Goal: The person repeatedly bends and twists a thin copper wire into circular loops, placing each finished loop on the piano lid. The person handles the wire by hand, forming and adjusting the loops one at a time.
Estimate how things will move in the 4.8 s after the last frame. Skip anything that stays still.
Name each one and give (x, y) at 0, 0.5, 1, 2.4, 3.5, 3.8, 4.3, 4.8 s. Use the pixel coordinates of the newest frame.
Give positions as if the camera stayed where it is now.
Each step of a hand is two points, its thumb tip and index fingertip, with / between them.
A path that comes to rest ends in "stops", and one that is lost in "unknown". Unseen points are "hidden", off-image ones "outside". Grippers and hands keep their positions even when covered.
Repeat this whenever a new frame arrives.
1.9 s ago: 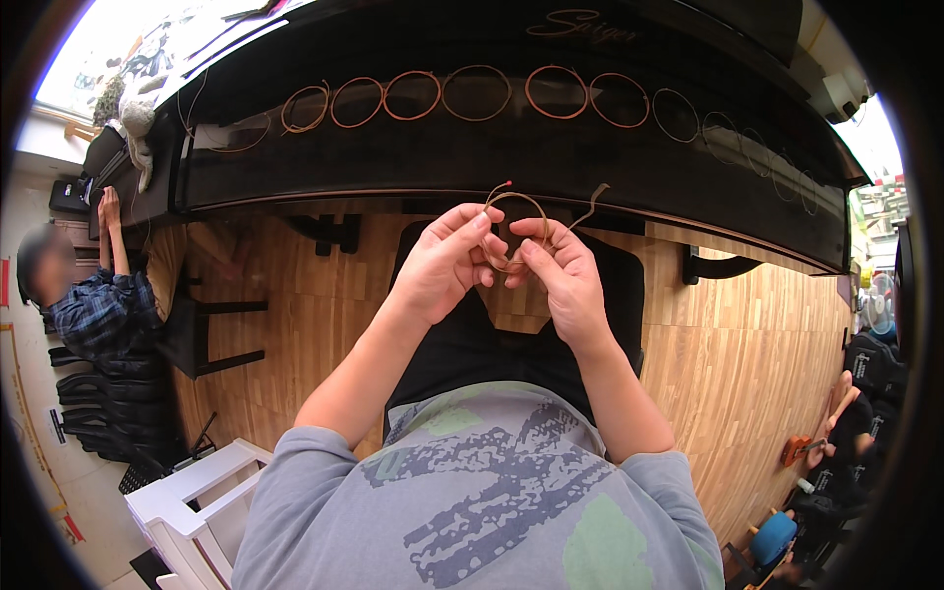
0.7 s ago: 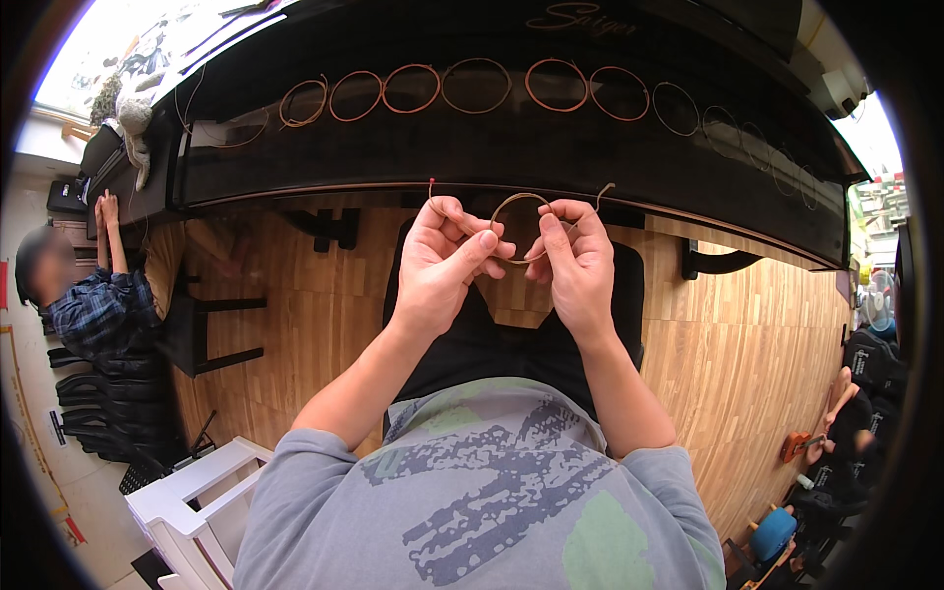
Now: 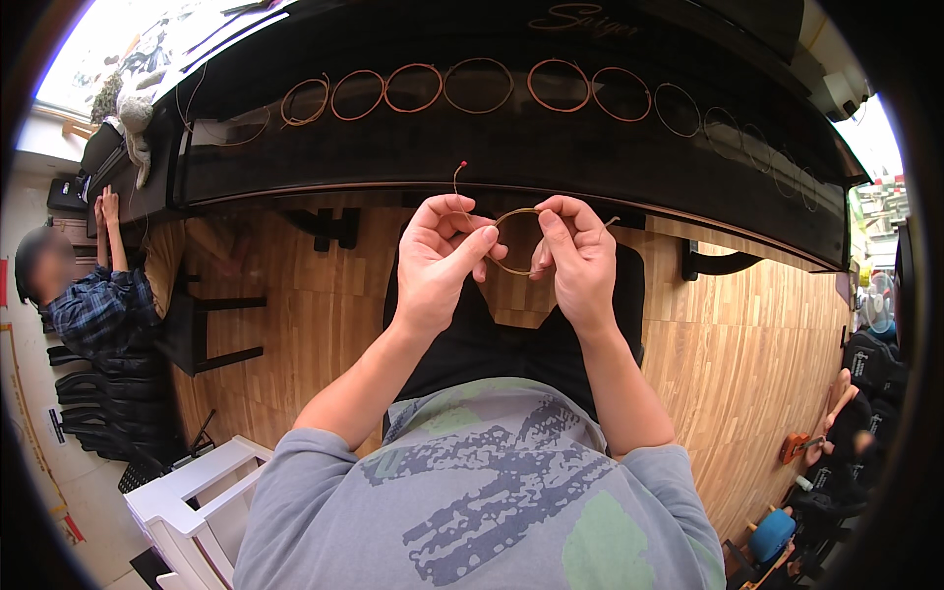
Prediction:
thin copper wire with red tip: (521, 240) (527, 248) (516, 258) stops
left hand: (485, 229)/(472, 203) (499, 246)/(519, 214) (492, 243)/(507, 207) (503, 247)/(513, 234) (498, 233)/(502, 226) (500, 232)/(502, 226) (503, 233)/(507, 232) (505, 236)/(511, 228)
right hand: (548, 213)/(539, 208) (553, 210)/(541, 213) (519, 230)/(516, 225) (528, 234)/(524, 237) (532, 245)/(519, 240) (531, 238)/(513, 238) (528, 244)/(512, 248) (541, 236)/(519, 240)

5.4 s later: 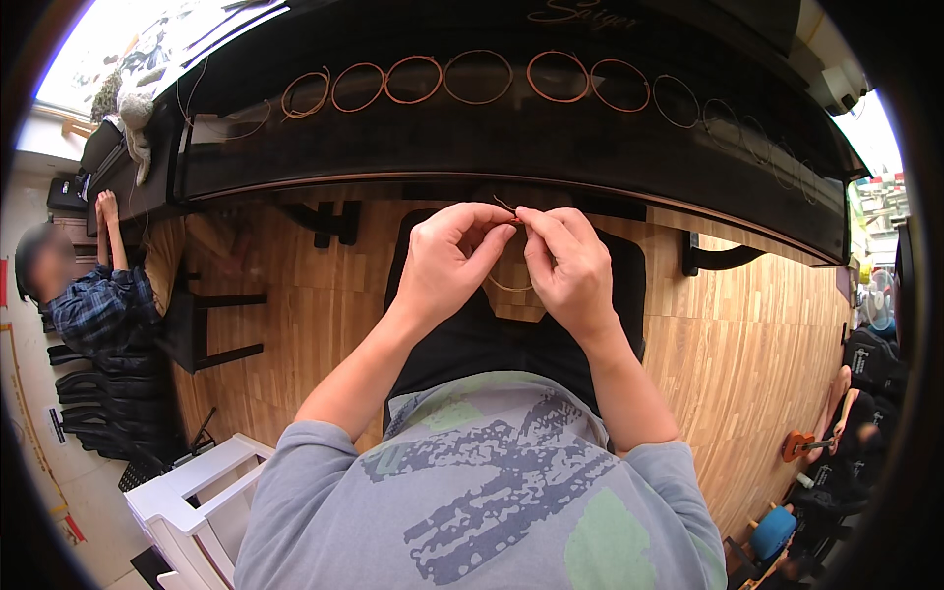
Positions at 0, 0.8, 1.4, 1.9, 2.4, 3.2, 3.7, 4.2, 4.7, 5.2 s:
thin copper wire with red tip: (513, 255) (510, 265) (523, 257) (509, 259) (502, 262) (501, 278) (505, 270) (512, 277) (515, 262) (517, 266)
left hand: (505, 228)/(507, 218) (492, 232)/(500, 225) (485, 220)/(492, 227) (498, 240)/(499, 225) (496, 231)/(495, 228) (489, 240)/(486, 239) (489, 229)/(494, 243) (493, 240)/(496, 246) (504, 245)/(504, 234) (510, 238)/(512, 245)
right hand: (533, 236)/(528, 215) (520, 237)/(514, 228) (514, 244)/(512, 230) (521, 234)/(524, 227) (518, 239)/(526, 231) (512, 252)/(516, 247) (510, 247)/(517, 249) (522, 264)/(517, 254) (530, 247)/(531, 239) (534, 243)/(531, 232)

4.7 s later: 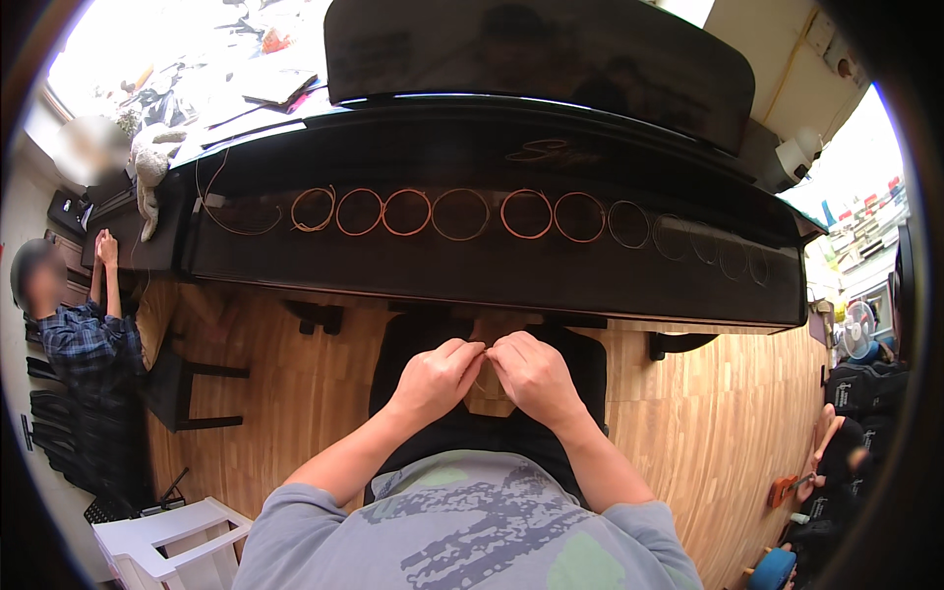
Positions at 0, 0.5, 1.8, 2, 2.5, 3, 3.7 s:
thin copper wire with red tip: (488, 372) (487, 376) (485, 387) (488, 385) (473, 353) (280, 224) (267, 200)
left hand: (479, 358)/(480, 349) (484, 355)/(486, 359) (475, 370)/(477, 377) (471, 366)/(477, 371) (448, 342)/(466, 337) (265, 232)/(276, 226) (268, 234)/(270, 224)
right hand: (500, 361)/(501, 355) (503, 359)/(501, 352) (497, 372)/(507, 374) (494, 368)/(499, 377) (492, 329)/(482, 343) (494, 328)/(480, 334) (477, 349)/(468, 352)

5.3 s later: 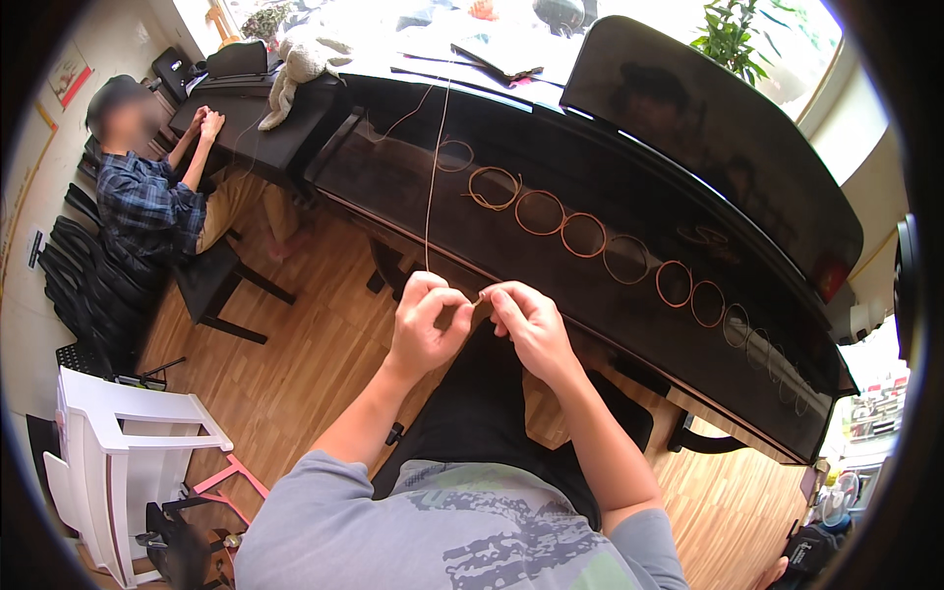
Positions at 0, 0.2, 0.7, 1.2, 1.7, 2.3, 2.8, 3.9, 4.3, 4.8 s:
thin copper wire with brass tip: (434, 177) (441, 190) (468, 199) (512, 211) (540, 225) (544, 238) (587, 240) (596, 199) (519, 355) (598, 403)
left hand: (466, 305)/(459, 304) (474, 333)/(469, 331) (499, 386)/(492, 378) (468, 321)/(468, 305) (493, 311)/(494, 296) (501, 312)/(503, 297) (448, 101)/(456, 77) (452, 63)/(464, 55) (397, 114)/(413, 100) (530, 417)/(546, 360)
right hand: (496, 293)/(483, 298) (485, 257)/(461, 268) (464, 276)/(459, 289) (508, 319)/(497, 333) (536, 380)/(515, 394) (554, 429)/(560, 441) (586, 418)/(591, 426) (676, 468)/(666, 475) (656, 488)/(661, 486) (631, 479)/(635, 477)

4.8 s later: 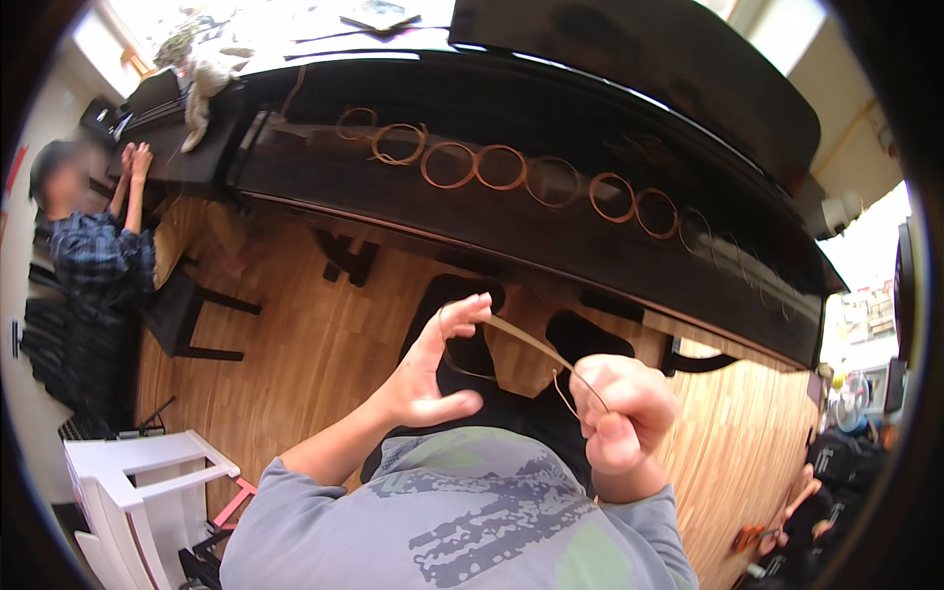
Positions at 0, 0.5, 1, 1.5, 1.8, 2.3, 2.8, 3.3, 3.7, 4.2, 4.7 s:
thin copper wire with brass tip: (516, 333) (577, 345) (533, 369) (531, 377) (525, 378) (527, 347) (532, 354) (565, 351) (564, 359) (570, 342) (603, 344)
left hand: (465, 365)/(474, 301) (535, 399)/(561, 297) (540, 383)/(547, 375) (541, 394)/(547, 386) (533, 395)/(541, 387) (534, 367)/(542, 359) (538, 381)/(545, 375) (559, 361)/(557, 367) (559, 388)/(555, 386) (551, 347)/(557, 347) (530, 330)/(554, 299)
right hand: (589, 419)/(592, 416) (555, 386)/(555, 379) (562, 402)/(562, 395) (596, 429)/(610, 435) (591, 419)/(583, 411) (571, 398)/(561, 392) (595, 350)/(599, 324) (601, 348)/(587, 326) (570, 342)/(567, 332) (693, 314)/(673, 310) (704, 344)/(679, 340)

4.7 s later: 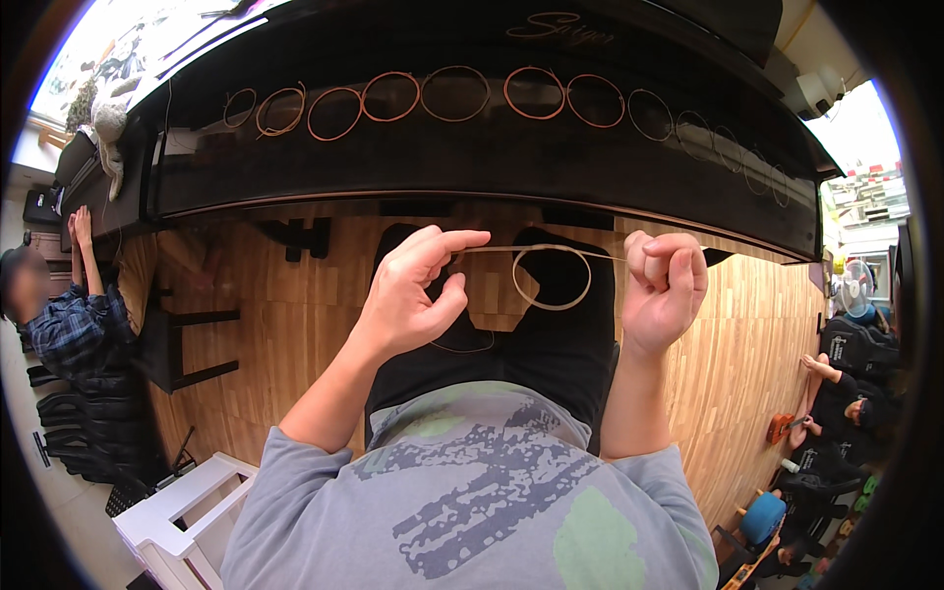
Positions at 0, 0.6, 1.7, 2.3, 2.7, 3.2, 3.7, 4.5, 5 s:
thin copper wire with brass tip: (552, 274) (514, 276) (478, 228) (521, 280) (542, 310) (543, 318) (532, 288) (517, 274) (507, 271)
left hand: (461, 275)/(481, 232) (502, 232)/(520, 243) (452, 187)/(474, 184) (505, 228)/(525, 237) (518, 258)/(539, 270) (509, 307)/(532, 312) (503, 270)/(533, 273) (468, 252)/(507, 254) (486, 261)/(510, 281)
right hand: (686, 254)/(650, 253) (597, 319)/(601, 279) (533, 262)/(541, 247) (521, 323)/(537, 314) (567, 316)/(608, 292) (556, 321)/(558, 294) (574, 271)/(544, 262) (560, 241)/(540, 226) (521, 252)/(495, 227)

